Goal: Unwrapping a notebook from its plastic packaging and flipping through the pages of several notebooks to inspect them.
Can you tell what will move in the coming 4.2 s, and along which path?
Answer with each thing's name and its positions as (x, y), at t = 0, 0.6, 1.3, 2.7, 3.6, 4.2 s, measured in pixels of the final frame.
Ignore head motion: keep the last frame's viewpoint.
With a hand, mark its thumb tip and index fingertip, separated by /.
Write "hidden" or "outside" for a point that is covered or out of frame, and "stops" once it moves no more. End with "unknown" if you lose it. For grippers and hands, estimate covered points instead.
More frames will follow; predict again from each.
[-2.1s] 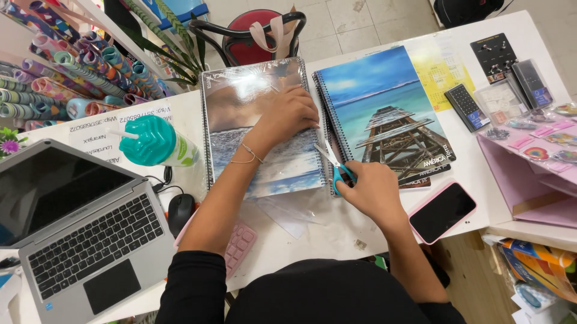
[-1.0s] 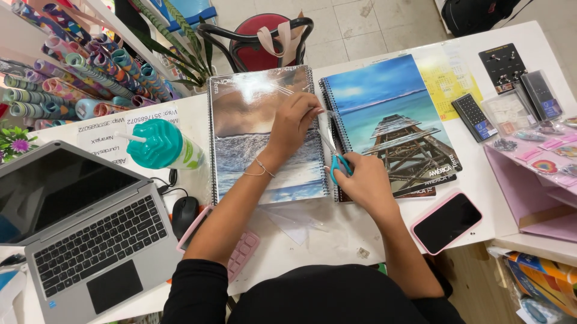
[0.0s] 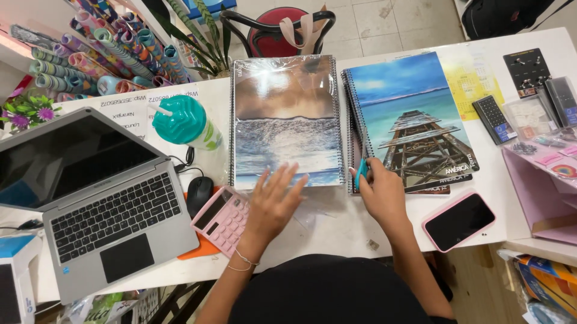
teal-handled scissors: (359, 167) (356, 203) (330, 213) (335, 214) stops
spiral notebook with beach cover: (286, 121) (286, 121) (286, 121) (280, 157) (320, 140) (333, 122)
clear plastic packaging: (286, 128) (286, 131) (281, 140) (218, 165) stops
left hand: (307, 196)/(309, 177) (281, 211)/(283, 208) (266, 209)/(266, 204) (273, 204)/(281, 196) (308, 184)/(300, 156) (308, 173)/(297, 151)
right hand: (355, 173)/(363, 164) (353, 221)/(359, 207) (347, 206)/(342, 201) (310, 215)/(316, 201) (318, 198)/(303, 184) (325, 168)/(342, 140)

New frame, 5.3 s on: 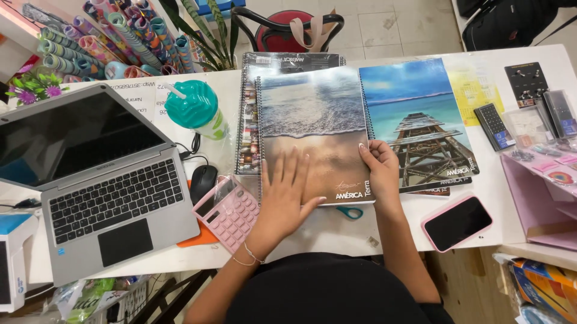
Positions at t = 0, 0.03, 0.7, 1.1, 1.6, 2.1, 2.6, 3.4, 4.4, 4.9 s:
spiral notebook with beach cover: (315, 136) (314, 136) (310, 134) (307, 132) (349, 135) (414, 128) (433, 120) (428, 122) stops
spiral notebook with windmill cover: (251, 121) (251, 121) (251, 121) (251, 121) (251, 121) (251, 121) (251, 121) (251, 121) (285, 106) (279, 105)
left hand: (324, 198)/(308, 157) (326, 201)/(312, 159) (315, 187)/(319, 174) (294, 170)/(296, 170) (320, 179)/(309, 154) (393, 188)/(391, 160) (400, 180)/(408, 161) (291, 180)/(285, 144) (267, 163)/(251, 140) (266, 167)/(256, 165)
right hand: (362, 146)/(363, 146) (363, 147)/(364, 147) (381, 153)/(365, 139) (359, 159)/(363, 140) (394, 171)/(407, 146) (458, 161)/(486, 148) (404, 164)/(413, 138) (318, 185)/(318, 151) (327, 169)/(332, 150) (316, 175)/(318, 155)

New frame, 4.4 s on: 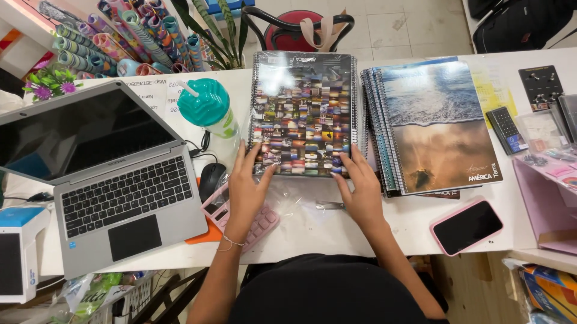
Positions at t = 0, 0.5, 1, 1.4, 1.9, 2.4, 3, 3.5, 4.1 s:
spiral notebook with windmill cover: (302, 115) (304, 117) (309, 121) (313, 146) (306, 131) (316, 132) (317, 146) (320, 135) (315, 134)
left hand: (274, 166)/(260, 143) (273, 169)/(264, 168) (272, 180)/(265, 160) (277, 184)/(278, 165) (221, 151)/(236, 166) (281, 158)/(243, 124) (304, 198)/(276, 154) (314, 198)/(310, 169) (304, 148)/(312, 167)
right hand: (335, 173)/(340, 154) (323, 179)/(326, 159) (342, 174)/(339, 158) (347, 198)/(350, 183) (358, 184)/(415, 134) (366, 164)/(376, 140) (362, 172)/(377, 147) (355, 171)/(363, 156) (315, 189)/(298, 187)

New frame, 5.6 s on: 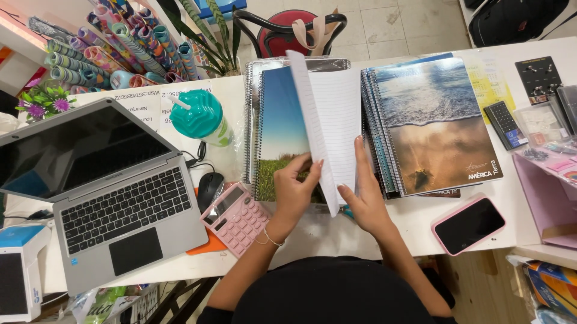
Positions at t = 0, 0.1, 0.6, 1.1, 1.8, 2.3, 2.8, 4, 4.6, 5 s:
spiral notebook with windmill cover: (308, 137) (308, 135) (307, 140) (316, 147) (397, 141) (449, 121) (465, 118) (449, 124) stops
spiral notebook with rocky cliff cover: (316, 65) (316, 65) (316, 65) (316, 65) (316, 65) (316, 65) (316, 65) (325, 224) (334, 181) (318, 162)
left hand: (321, 162)/(320, 150) (339, 172)/(333, 149) (333, 193)/(333, 163) (282, 178)/(262, 154) (375, 176)/(333, 132) (417, 150)/(402, 111) (391, 188)/(405, 158) (288, 261)/(300, 239) (301, 206)/(249, 203) (295, 175)/(301, 176)
right hand: (339, 182)/(359, 137) (334, 186)/(350, 141) (328, 189)/(347, 148) (338, 184)/(354, 154) (442, 168)/(454, 149) (439, 159)/(445, 136) (410, 191)/(411, 151) (372, 180)/(367, 171) (394, 171)/(386, 170) (367, 186)/(362, 176)

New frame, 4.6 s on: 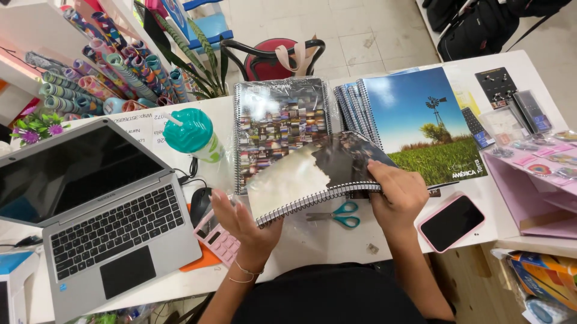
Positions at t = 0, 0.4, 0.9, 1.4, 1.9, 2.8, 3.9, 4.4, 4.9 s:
spiral notebook with rocky cliff cover: (316, 173) (302, 161) (295, 178) (302, 159) (296, 162) (307, 144) (287, 148) (296, 150) (300, 149)
left hand: (290, 208)/(241, 204) (283, 178)/(289, 178) (252, 160)/(256, 167) (248, 172)/(258, 152) (274, 188)/(250, 159) (262, 163)/(269, 155) (330, 161)/(310, 143) (286, 150)/(294, 153) (275, 155)/(285, 153)
right hand: (374, 170)/(367, 170) (351, 186)/(345, 176) (339, 196)/(333, 176) (339, 189)/(323, 175) (334, 193)/(317, 181) (342, 176)/(335, 166) (325, 204)/(323, 204) (323, 206)/(331, 161) (363, 176)/(354, 148)

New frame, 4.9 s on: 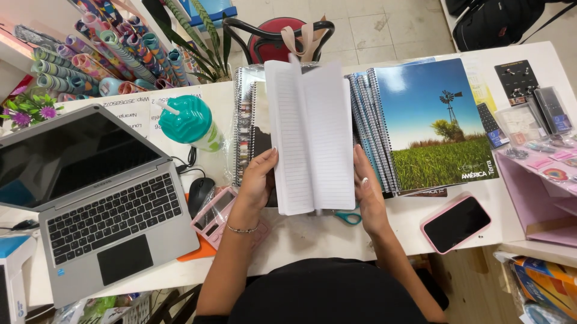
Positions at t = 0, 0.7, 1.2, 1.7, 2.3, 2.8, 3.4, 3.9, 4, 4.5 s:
spiral notebook with rocky cliff cover: (302, 140) (298, 143) (291, 145) (302, 154) (339, 148) (404, 128) (423, 117) (420, 123) (418, 125) (413, 130)
left hand: (276, 149)/(286, 147) (318, 159)/(315, 148) (336, 199)/(335, 167) (267, 186)/(254, 174) (320, 196)/(297, 152) (373, 148)/(357, 121) (414, 155)/(429, 127) (416, 171)/(412, 142) (409, 169)/(408, 143) (360, 192)/(364, 171)
right hand: (368, 179)/(360, 147) (356, 180)/(351, 151) (332, 189)/(341, 161) (335, 179)/(350, 149) (385, 177)/(413, 148) (458, 156)/(471, 133) (450, 143)/(482, 126) (443, 149)/(483, 132) (436, 154)/(478, 136) (369, 191)/(403, 141)

